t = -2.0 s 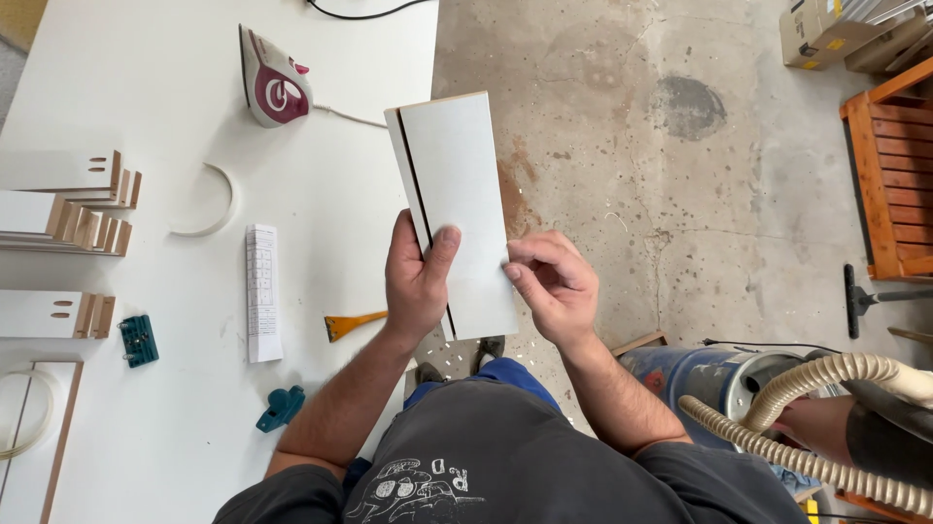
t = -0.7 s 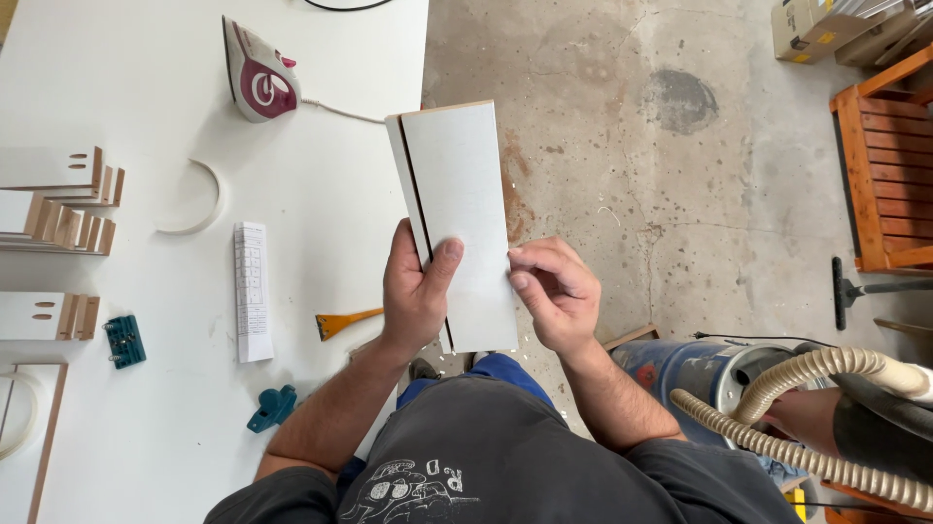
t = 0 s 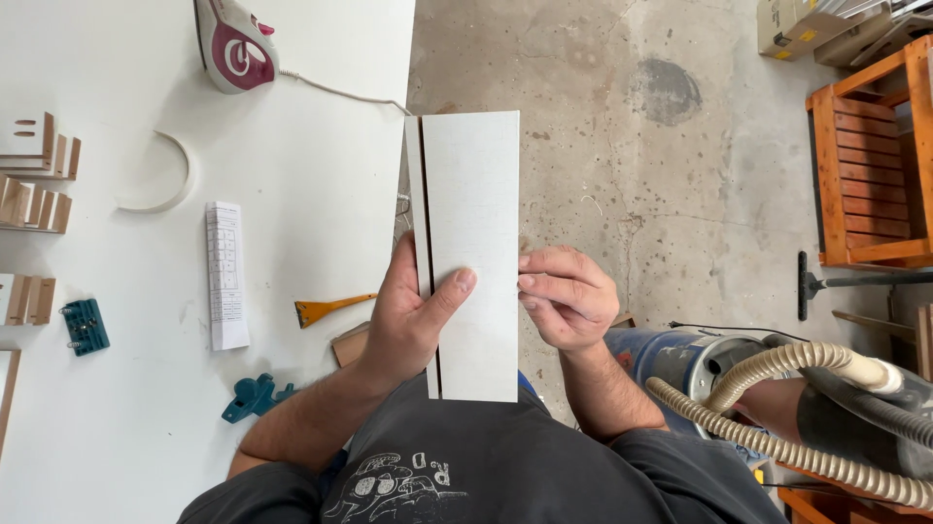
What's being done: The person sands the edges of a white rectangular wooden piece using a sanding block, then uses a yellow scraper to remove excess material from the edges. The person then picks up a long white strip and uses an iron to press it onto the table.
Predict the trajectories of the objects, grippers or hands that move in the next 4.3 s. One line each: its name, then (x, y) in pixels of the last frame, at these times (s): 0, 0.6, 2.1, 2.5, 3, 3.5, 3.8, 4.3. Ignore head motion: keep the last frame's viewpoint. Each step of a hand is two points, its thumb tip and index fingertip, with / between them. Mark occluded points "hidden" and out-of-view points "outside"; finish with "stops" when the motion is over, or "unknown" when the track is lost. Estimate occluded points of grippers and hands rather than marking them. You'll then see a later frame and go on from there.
white grooved board: (468, 255) (466, 251) (454, 156) (456, 160) (374, 137) (323, 340) (346, 321) (379, 249)
yellow scraper: (328, 307) (328, 307) (328, 307) (328, 307) (328, 307) (320, 301) (325, 246) (397, 207)
left hand: (465, 266)/(456, 228) (463, 261)/(454, 225) (452, 156)/(440, 148) (457, 156)/(442, 152) (371, 132)/(357, 134) (324, 326)/(290, 346) (342, 311)/(304, 321) (385, 253)/(378, 244)
right hand: (523, 295)/(520, 286) (522, 289)/(518, 280) (466, 220)/(474, 217) (475, 105)/(476, 104) (393, 58)/(381, 48) (352, 305)/(337, 286) (354, 251)/(326, 234) (422, 224)/(407, 193)

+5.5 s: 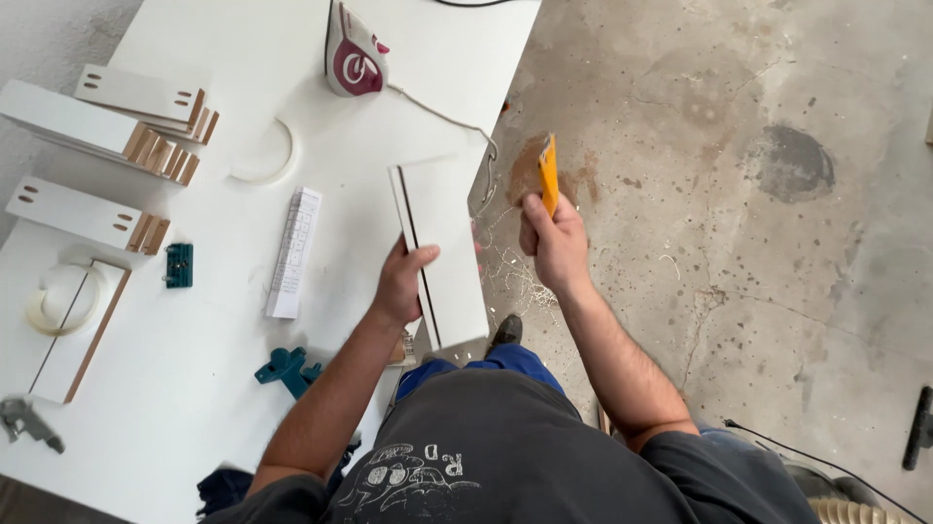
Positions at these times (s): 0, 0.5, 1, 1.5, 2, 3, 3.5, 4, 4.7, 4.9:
white grooved board: (442, 253) (364, 195) (378, 212) (424, 231) (462, 278) (359, 294) (427, 202) (468, 180) (327, 144) (306, 126)
yellow scraper: (548, 178) (497, 283) (495, 287) (482, 268) (556, 180) (359, 285) stops
left hand: (448, 245)/(447, 221) (354, 205)/(358, 159) (378, 232)/(386, 182) (413, 246)/(430, 208) (450, 274)/(450, 292) (352, 278)/(346, 289) (403, 169)/(405, 177) (446, 153)/(446, 157) (300, 130)/(304, 138) (276, 117)/(281, 126)
right hand: (533, 198)/(521, 200) (512, 312)/(520, 267) (510, 312)/(511, 274) (498, 296)/(498, 256) (562, 213)/(561, 180) (348, 181)/(327, 219) (509, 253)/(484, 241) (506, 217)/(495, 201) (355, 122)/(352, 130) (342, 109)/(336, 114)

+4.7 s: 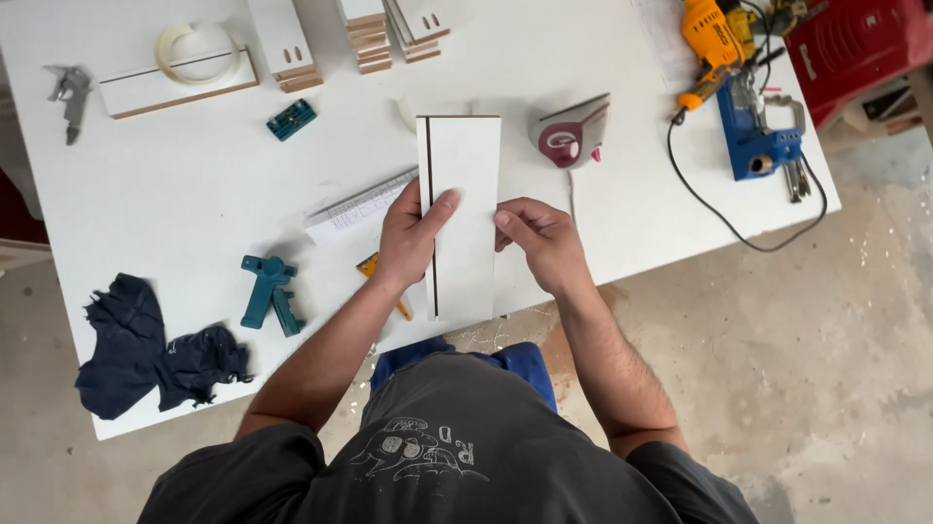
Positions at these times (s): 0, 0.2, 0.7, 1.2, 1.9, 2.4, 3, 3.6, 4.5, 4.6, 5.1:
white grooved board: (461, 215) (462, 189) (532, 145) (537, 132) (541, 125) (523, 133) (510, 128) (501, 130) (427, 152) (391, 151) outside
left hand: (455, 188)/(451, 192) (449, 166)/(445, 172) (498, 137)/(494, 145) (500, 127)/(496, 136) (504, 120)/(500, 129) (489, 124)/(485, 133) (477, 119)/(471, 129) (470, 118)/(465, 129) (399, 154)/(405, 155) (359, 148)/(365, 149) (364, 163)/(360, 156)
right hand: (500, 215)/(492, 216) (503, 198)/(495, 194) (557, 159)/(544, 159) (564, 148)/(551, 150) (563, 146)/(549, 150) (556, 156)/(540, 156) (556, 183)/(541, 180) (551, 183)/(530, 177) (477, 212)/(470, 153) (472, 249)/(469, 179) (436, 53)/outside

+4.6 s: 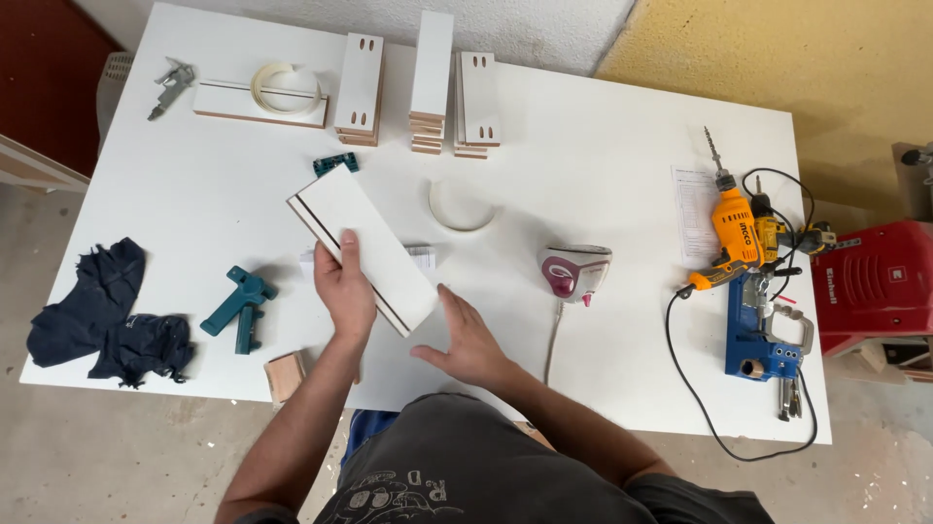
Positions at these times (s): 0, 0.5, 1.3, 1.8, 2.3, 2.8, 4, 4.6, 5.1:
white grooved board: (364, 247) (498, 112) (484, 85) (491, 85) (489, 95) stops
white board with pocket holes: (359, 83) (359, 83) (359, 83) (359, 83) (359, 83) (359, 83) (355, 99) (431, 308) (420, 310)
left hand: (343, 232)/(348, 234) (353, 239)/(356, 231) (274, 284)/(287, 287) (260, 276)/(272, 282) (267, 279)/(280, 281) (273, 267)/(267, 238) (253, 263)/(260, 269) (378, 313)/(379, 298) (394, 326)/(390, 312)
right hand: (414, 354)/(441, 288) (467, 167)/(505, 132) (461, 120)/(481, 95) (461, 112)/(489, 91) (477, 131)/(472, 130) (302, 248)/(273, 257) (366, 128)/(354, 129) (463, 315)/(466, 298) (451, 310)/(444, 295)

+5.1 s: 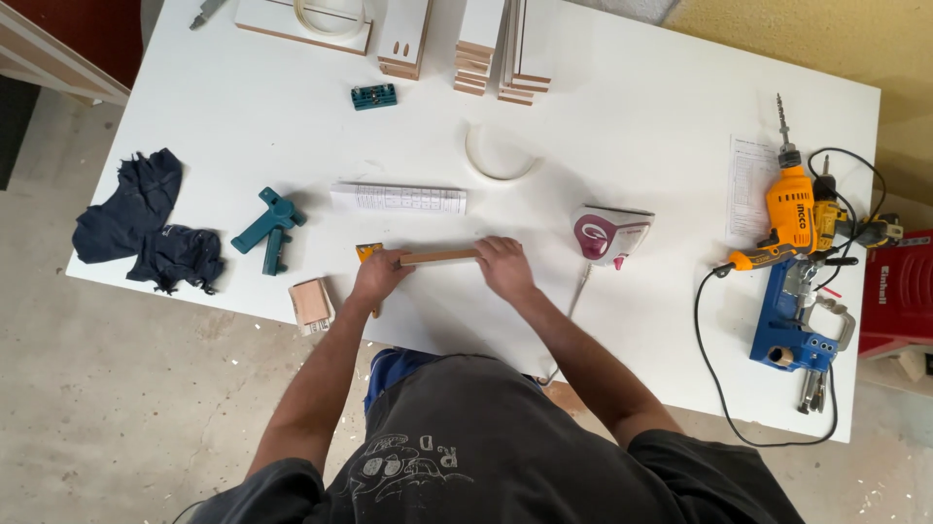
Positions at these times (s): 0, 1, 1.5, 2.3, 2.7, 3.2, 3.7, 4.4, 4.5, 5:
white board with pocket holes: (440, 256) (455, 251) (466, 264) (466, 264) (466, 264) (466, 264) (466, 264) (466, 264) (466, 264) hidden
white edge banding strip: (490, 175) (483, 164) (477, 152) (470, 254) (467, 257) (466, 255) (466, 254) (469, 254) hidden hidden
folded printed paper: (399, 198) (399, 198) (399, 198) (399, 198) (399, 198) (399, 198) (399, 198) (457, 234) (455, 251) (468, 256)
left hand: (413, 269)/(410, 254) (400, 271)/(399, 243) (380, 237)/(374, 211) (414, 261)/(413, 255) (411, 259)/(408, 254) (411, 258)/(410, 253) (412, 254)/(409, 250) (442, 242)/(447, 237) (445, 258)/(449, 255) (468, 261)/(465, 263)
right hand: (472, 259)/(466, 243) (510, 184)/(508, 174) (493, 175)/(488, 172) (527, 250)/(525, 244) (524, 251)/(521, 247) (524, 248)/(522, 246) (521, 247)/(521, 245) (521, 247)/(522, 244) (520, 248)/(520, 245) (531, 246)/(528, 240)

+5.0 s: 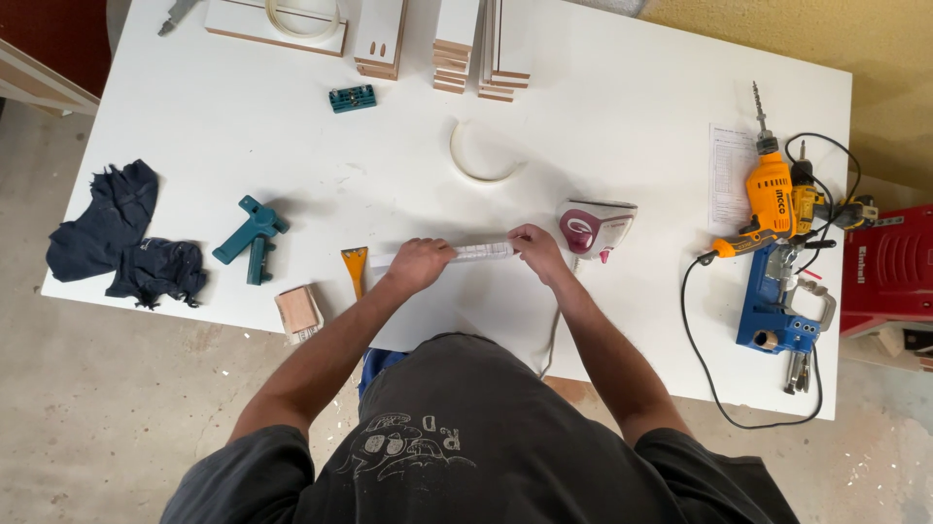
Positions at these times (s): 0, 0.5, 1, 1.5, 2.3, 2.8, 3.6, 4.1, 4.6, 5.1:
folded printed paper: (449, 253) (444, 255) (438, 255) (462, 253) (452, 255) (440, 258) (398, 264) (378, 268) (383, 269) (387, 270)
white and purple iron: (595, 227) (595, 227) (595, 227) (595, 227) (555, 236) (518, 255) (443, 259) (401, 263) (370, 267) (424, 260)
left hand: (450, 258)/(447, 260) (410, 261)/(418, 263) (391, 262)/(399, 264) (435, 259)/(439, 260) (434, 262)/(438, 262) (433, 263)/(438, 264) (381, 261)/(365, 254) (367, 283)/(365, 262) (366, 290)/(364, 263) (358, 259)/(366, 264)
right hand: (512, 241)/(509, 235) (495, 254)/(494, 253) (494, 254)/(494, 253) (493, 259)/(492, 249) (555, 247)/(575, 239) (509, 248)/(532, 240) (427, 256)/(452, 240) (383, 261)/(410, 241) (348, 269)/(378, 248) (405, 259)/(432, 237)

